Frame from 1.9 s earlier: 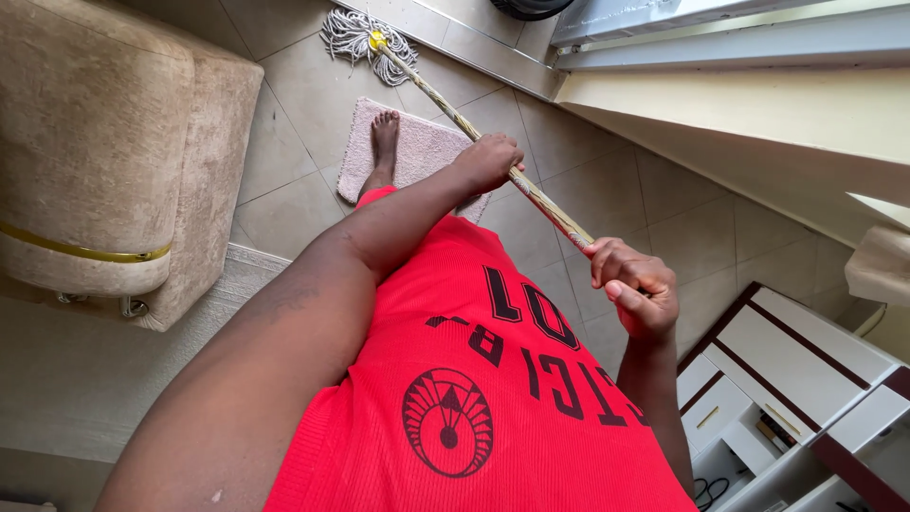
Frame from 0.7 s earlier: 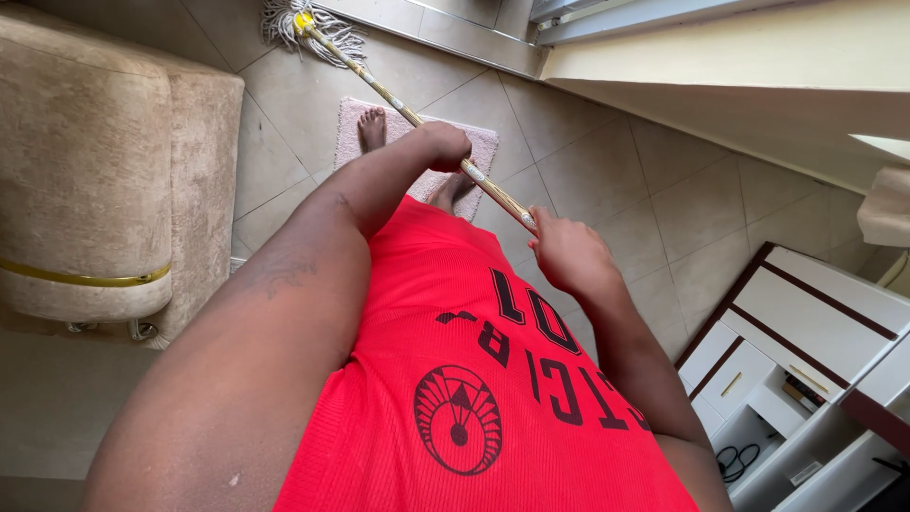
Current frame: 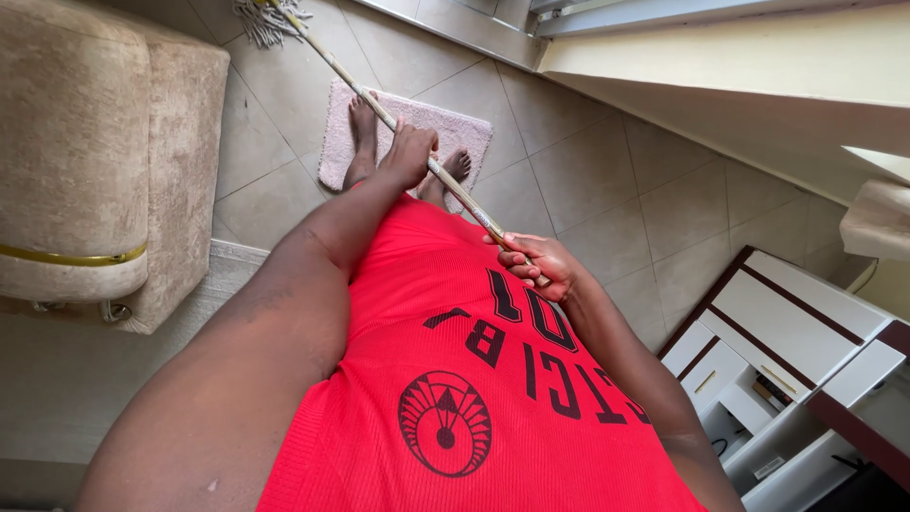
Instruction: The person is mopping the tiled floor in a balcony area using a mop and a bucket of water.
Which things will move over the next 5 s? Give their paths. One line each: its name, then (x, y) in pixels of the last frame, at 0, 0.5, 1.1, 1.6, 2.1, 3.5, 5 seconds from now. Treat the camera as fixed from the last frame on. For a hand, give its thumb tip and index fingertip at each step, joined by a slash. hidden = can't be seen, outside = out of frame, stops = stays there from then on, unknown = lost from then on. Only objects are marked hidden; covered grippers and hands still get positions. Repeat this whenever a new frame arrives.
string mop with wooden handle: (381, 114) (384, 116) (425, 139) (425, 137) (406, 123) (341, 85) (383, 102)
left hand: (434, 148)/(431, 141) (430, 173)/(445, 168) (472, 213)/(480, 212) (469, 199)/(475, 196) (449, 165)/(461, 151) (403, 143)/(406, 139) (436, 164)/(440, 157)
right hand: (510, 236)/(490, 241) (504, 258)/(507, 234) (542, 305)/(530, 298) (532, 299)/(535, 273) (521, 269)/(508, 269) (466, 225)/(463, 202) (503, 250)/(508, 225)

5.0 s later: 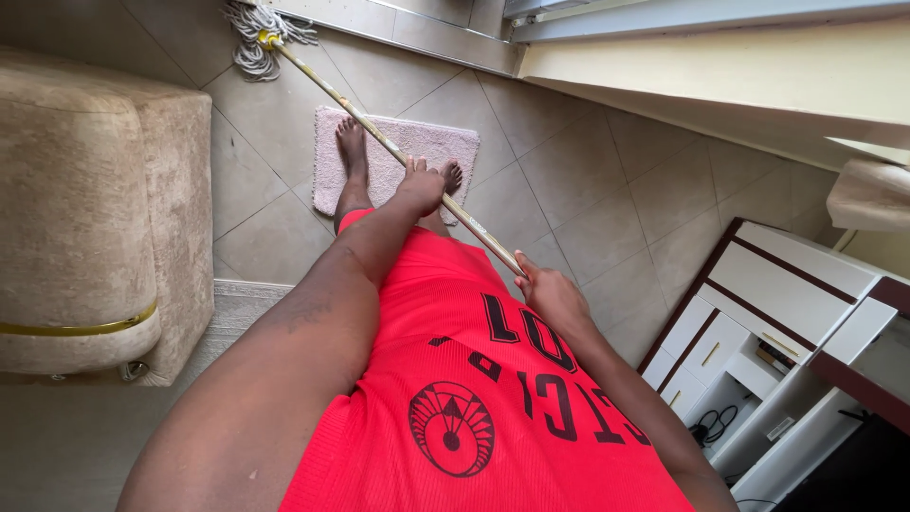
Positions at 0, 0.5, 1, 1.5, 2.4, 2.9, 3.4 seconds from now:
string mop with wooden handle: (384, 142) (362, 142) (373, 149) (443, 174) (465, 171) (495, 181) (459, 162)
left hand: (438, 191)/(441, 182) (417, 191)/(421, 189) (413, 193)/(419, 193) (473, 219)/(478, 220) (499, 216)/(506, 214) (520, 218)/(524, 215) (480, 161)/(480, 153)
right hand: (521, 278)/(521, 252) (502, 266)/(497, 246) (508, 283)/(497, 252) (577, 325)/(567, 285) (608, 322)/(596, 288) (635, 334)/(614, 293) (663, 341)/(634, 281)

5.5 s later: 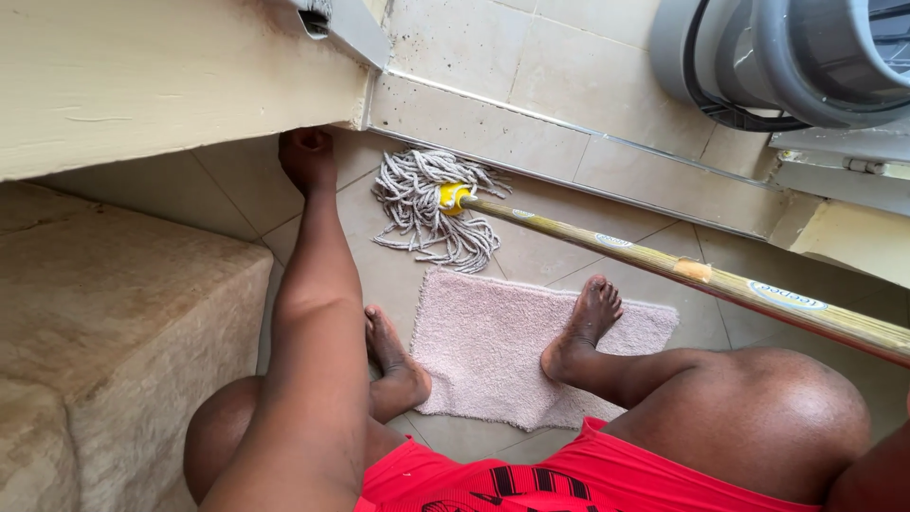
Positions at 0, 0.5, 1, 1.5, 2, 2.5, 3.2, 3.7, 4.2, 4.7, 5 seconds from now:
left hand: (318, 129)/(311, 129) (372, 186)/(377, 184) unknown

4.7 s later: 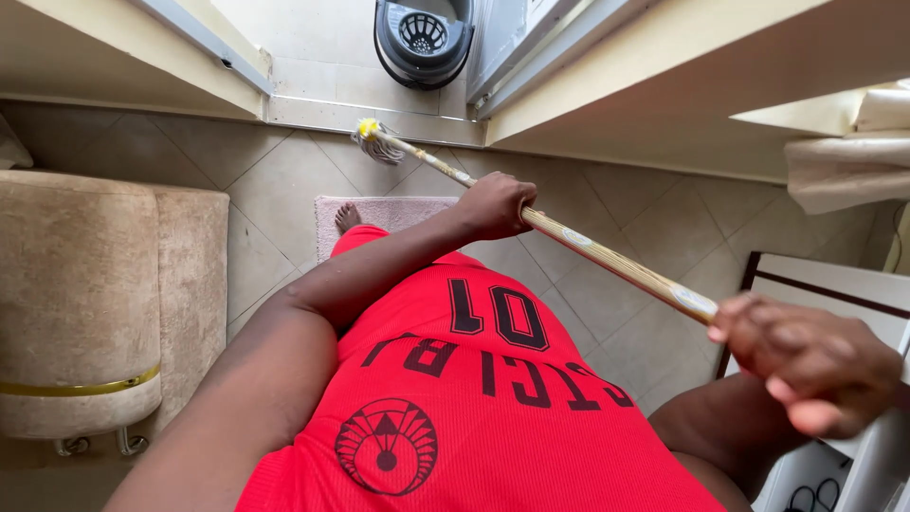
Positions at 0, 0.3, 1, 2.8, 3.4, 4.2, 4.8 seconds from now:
string mop with wooden handle: (533, 218) (474, 158) outside outside outside outside outside
gray mop bucket with wringer: (424, 31) (424, 31) (424, 31) (424, 31) (424, 31) (424, 31) outside
left hand: (534, 219)/(517, 208) (494, 184)/(479, 162) (398, 78)/(384, 76) outside outside outside outside
right hand: (808, 413)/(779, 384) (768, 420)/(735, 366) (374, 51)/(387, 63) unknown

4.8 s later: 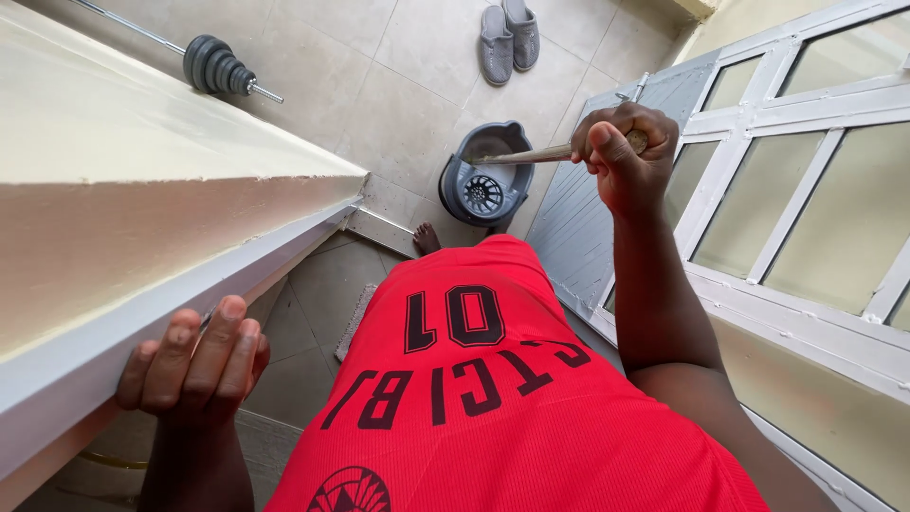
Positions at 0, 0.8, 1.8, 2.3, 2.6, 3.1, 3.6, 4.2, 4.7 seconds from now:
string mop with wooden handle: (543, 154) outside outside outside outside outside outside outside outside
gray mop bucket with wringer: (486, 174) outside outside outside outside outside outside outside outside
left hand: (256, 329)/(251, 327) (268, 365)/(251, 353) outside outside outside outside outside outside outside
right hand: (604, 129)/(611, 153) outside outside outside outside outside outside outside outside

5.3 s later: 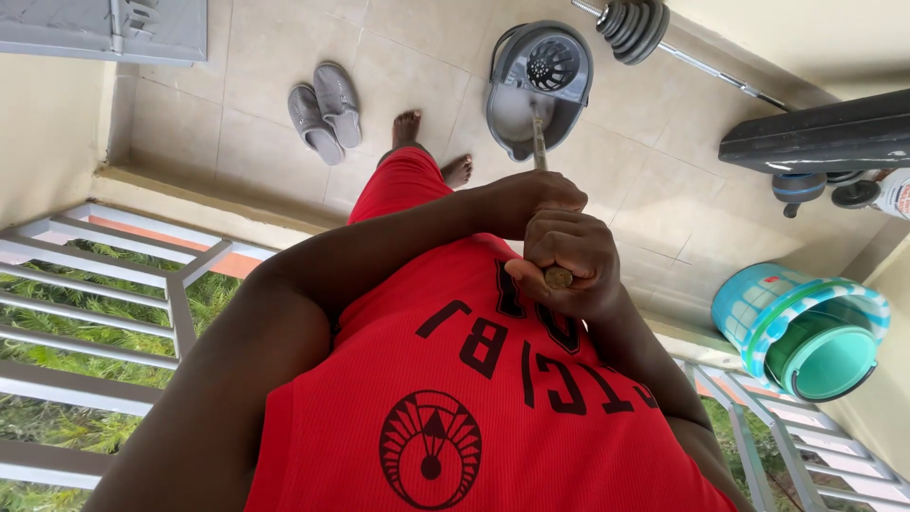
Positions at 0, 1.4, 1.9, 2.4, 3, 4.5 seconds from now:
string mop with wooden handle: (540, 164) (673, 288) (640, 235) (631, 274) (565, 229) (508, 170)
left hand: (565, 235)/(552, 217) (457, 198)/(465, 163) (599, 221)/(602, 204) (539, 235)/(553, 201) (320, 193)/(317, 167) (192, 89)/(202, 69)
right hand: (503, 267)/(548, 271) outside (657, 279)/(652, 276) (656, 261)/(649, 267) (601, 211)/(603, 228) (588, 168)/(570, 206)

